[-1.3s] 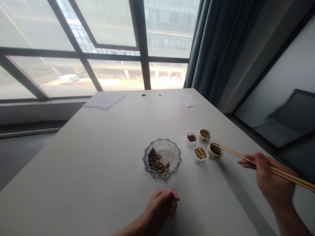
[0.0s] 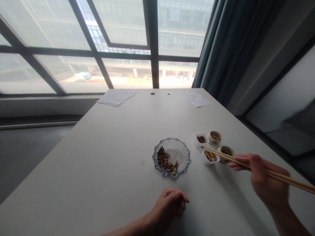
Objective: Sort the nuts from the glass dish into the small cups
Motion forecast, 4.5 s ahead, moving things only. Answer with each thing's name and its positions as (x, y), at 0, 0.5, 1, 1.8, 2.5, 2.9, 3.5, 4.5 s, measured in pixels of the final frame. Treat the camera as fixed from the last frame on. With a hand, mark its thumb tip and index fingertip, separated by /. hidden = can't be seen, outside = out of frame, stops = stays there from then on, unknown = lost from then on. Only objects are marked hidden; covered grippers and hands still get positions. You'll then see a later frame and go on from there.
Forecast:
pair of wooden chopsticks: (257, 168) (285, 172) (204, 171) (202, 168) (199, 167) (220, 170) (280, 169) (195, 174)
right hand: (247, 155)/(238, 158) (274, 159)/(268, 162) (195, 166)/(195, 178) (194, 164)/(194, 174) (189, 164)/(192, 174) (210, 163)/(206, 170) (270, 156)/(265, 159) (188, 169)/(185, 179)

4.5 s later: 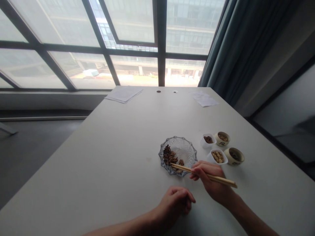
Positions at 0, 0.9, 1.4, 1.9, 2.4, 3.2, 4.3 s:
pair of wooden chopsticks: (203, 174) (299, 181) (213, 178) (205, 177) (289, 178) (206, 175) (205, 176)
right hand: (195, 168)/(192, 179) (284, 165)/(279, 167) (206, 172)/(202, 181) (196, 172)/(192, 179) (287, 169)/(277, 169) (198, 168)/(195, 176) (198, 171)/(194, 178)

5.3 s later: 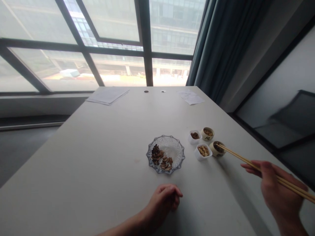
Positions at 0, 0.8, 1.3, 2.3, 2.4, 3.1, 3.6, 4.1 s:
pair of wooden chopsticks: (266, 171) (195, 171) (187, 164) (242, 156) (265, 161) (268, 167) (196, 170) (182, 159)
left hand: (175, 186)/(179, 197) (185, 224)/(192, 194) (186, 228)/(192, 196) (184, 228)/(192, 196) (180, 226)/(192, 196) (180, 225)/(192, 195) (186, 226)/(192, 196) (186, 227)/(190, 196)
right hand: (260, 159)/(252, 162) (188, 167)/(185, 177) (180, 162)/(178, 168) (245, 149)/(238, 151) (265, 152)/(257, 154) (258, 154)/(252, 157) (189, 166)/(187, 174) (178, 153)/(175, 161)

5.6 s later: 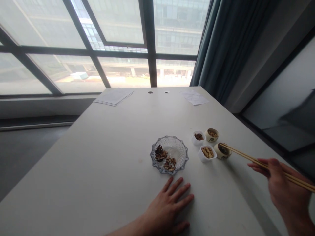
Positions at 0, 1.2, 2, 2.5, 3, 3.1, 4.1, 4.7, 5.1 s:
pair of wooden chopsticks: (268, 167) (192, 165) (273, 175) (272, 175) (275, 179) (272, 177) (192, 168) (192, 162) (250, 162)
right hand: (266, 157)/(258, 159) (188, 159)/(183, 165) (272, 163)/(258, 165) (268, 162)/(256, 165) (271, 167)/(259, 168) (270, 166)/(258, 168) (187, 164)/(185, 172) (190, 155)/(185, 164) (252, 154)/(241, 156)

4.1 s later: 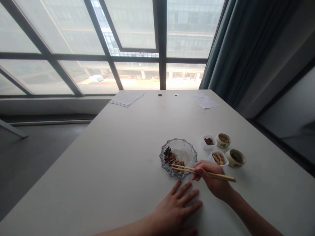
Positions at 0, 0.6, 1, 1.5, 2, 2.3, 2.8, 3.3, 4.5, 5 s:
pair of wooden chopsticks: (202, 172) (202, 166) (268, 173) (296, 195) (272, 184) (220, 169) (210, 165) (211, 162) (213, 166) (250, 153)
right hand: (198, 168)/(195, 176) (200, 160)/(195, 168) (271, 164)/(258, 166) (289, 180)/(278, 181) (262, 172)/(251, 172) (209, 164)/(211, 176) (201, 162)/(204, 173) (203, 156)/(203, 167) (206, 159)/(203, 168) (241, 141)/(237, 144)

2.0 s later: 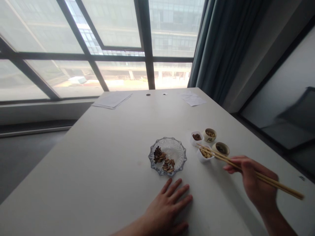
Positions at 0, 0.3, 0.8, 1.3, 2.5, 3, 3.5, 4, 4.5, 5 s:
pair of wooden chopsticks: (249, 170) (205, 163) (197, 160) (198, 157) (199, 161) (231, 145) (208, 161) (203, 163) (233, 143) (235, 135)
right hand: (241, 161)/(233, 162) (195, 160)/(198, 171) (188, 158)/(192, 168) (190, 153)/(191, 163) (193, 155)/(191, 164) (223, 134)/(220, 138) (197, 157)/(198, 166) (194, 157)/(193, 166) (223, 132)/(220, 136) (217, 125)/(216, 131)

